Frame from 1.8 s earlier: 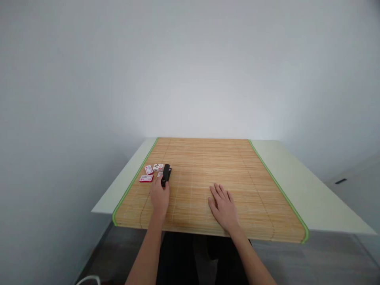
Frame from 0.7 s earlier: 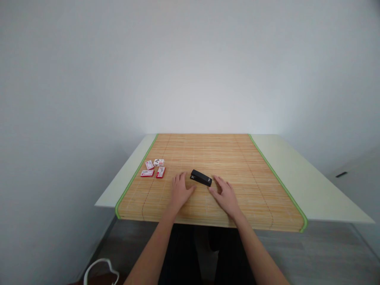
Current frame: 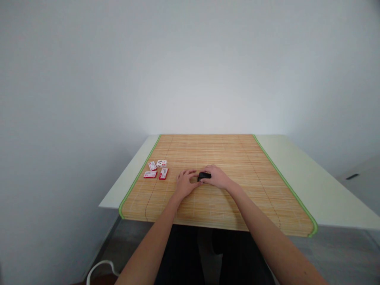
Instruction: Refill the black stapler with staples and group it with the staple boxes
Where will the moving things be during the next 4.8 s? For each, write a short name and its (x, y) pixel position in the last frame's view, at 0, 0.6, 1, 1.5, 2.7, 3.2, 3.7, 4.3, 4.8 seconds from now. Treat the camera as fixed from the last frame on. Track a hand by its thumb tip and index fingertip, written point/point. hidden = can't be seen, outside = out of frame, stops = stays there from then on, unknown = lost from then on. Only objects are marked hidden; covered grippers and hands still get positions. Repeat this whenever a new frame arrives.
black stapler: (207, 177) (211, 178) (218, 177) stops
red and white staple box: (164, 173) (164, 173) (164, 173) (164, 173) (181, 181) (206, 195) (211, 195) (215, 195) (215, 194)
left hand: (202, 183)/(200, 176) (202, 182)/(200, 177) (202, 182)/(200, 176) (202, 179)/(200, 174) (182, 185)/(181, 177) (205, 200)/(205, 190) (211, 201)/(210, 190) (216, 202)/(214, 190) (206, 201)/(203, 190)
right hand: (203, 181)/(201, 174) (220, 172)/(218, 166) (240, 177)/(237, 170) (240, 178)/(238, 171) (245, 196)/(242, 188) (234, 208)/(227, 196) (230, 209)/(220, 197) (232, 206)/(221, 199) (219, 200)/(215, 190)

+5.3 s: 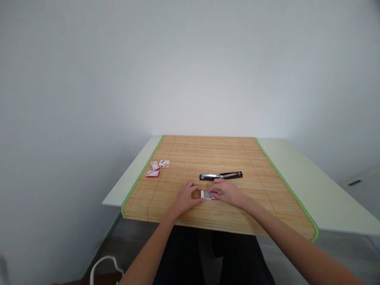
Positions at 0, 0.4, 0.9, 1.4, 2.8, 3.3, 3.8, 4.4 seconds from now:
silver strip of staples: hidden hidden (207, 194) (204, 192) (207, 175) stops
left hand: (205, 201)/(203, 191) (205, 201)/(203, 191) (206, 201)/(203, 191) (205, 201)/(203, 192) (204, 194)/(202, 185) (204, 180)/(203, 174) stops
right hand: (214, 194)/(210, 193) (209, 196)/(208, 197) (211, 196)/(207, 200) (207, 195)/(204, 197) (211, 178)/(210, 177) (208, 175)/(209, 175) stops

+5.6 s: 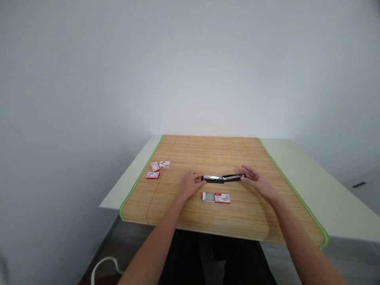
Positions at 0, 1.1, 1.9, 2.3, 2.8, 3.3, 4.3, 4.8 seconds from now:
black stapler: (222, 179) (210, 176) (213, 178) (213, 178) (213, 178) (215, 178) (222, 190) (222, 189)
left hand: (206, 182)/(204, 176) (206, 183)/(204, 177) (205, 198)/(205, 194) (208, 199)/(208, 193) (214, 206)/(210, 189) (215, 205)/(211, 189) (212, 209)/(209, 191) (213, 201)/(212, 183)
right hand: (243, 178)/(242, 167) (211, 181)/(206, 173) (225, 202)/(222, 196) (222, 203)/(219, 196) (218, 201)/(217, 194) (220, 184)/(216, 174) (225, 204)/(228, 186) (225, 204)/(226, 187)

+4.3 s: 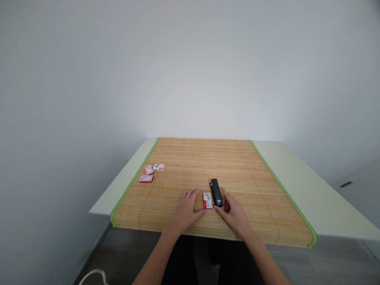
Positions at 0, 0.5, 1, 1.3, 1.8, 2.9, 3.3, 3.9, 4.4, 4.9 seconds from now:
red and white staple box: (146, 179) (146, 179) (146, 179) (146, 179) (155, 180) (193, 190) (207, 196) (210, 197) stops
red and white staple box: (149, 169) (149, 169) (149, 169) (149, 169) (149, 169) (149, 169) (149, 169) (149, 169) (151, 169) (164, 177)
left hand: (205, 212)/(203, 194) (207, 204)/(206, 186) (208, 208)/(207, 188) (184, 193)/(179, 179) (160, 186)/(157, 173) (193, 199)/(193, 184) (210, 207)/(210, 190) (211, 209)/(207, 184) (158, 172)/(146, 168) (168, 181)/(162, 172)

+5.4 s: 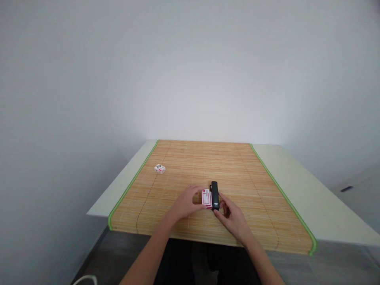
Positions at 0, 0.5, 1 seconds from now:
left hand: (209, 209)/(208, 191) (211, 212)/(210, 190) (164, 171)/(158, 165)

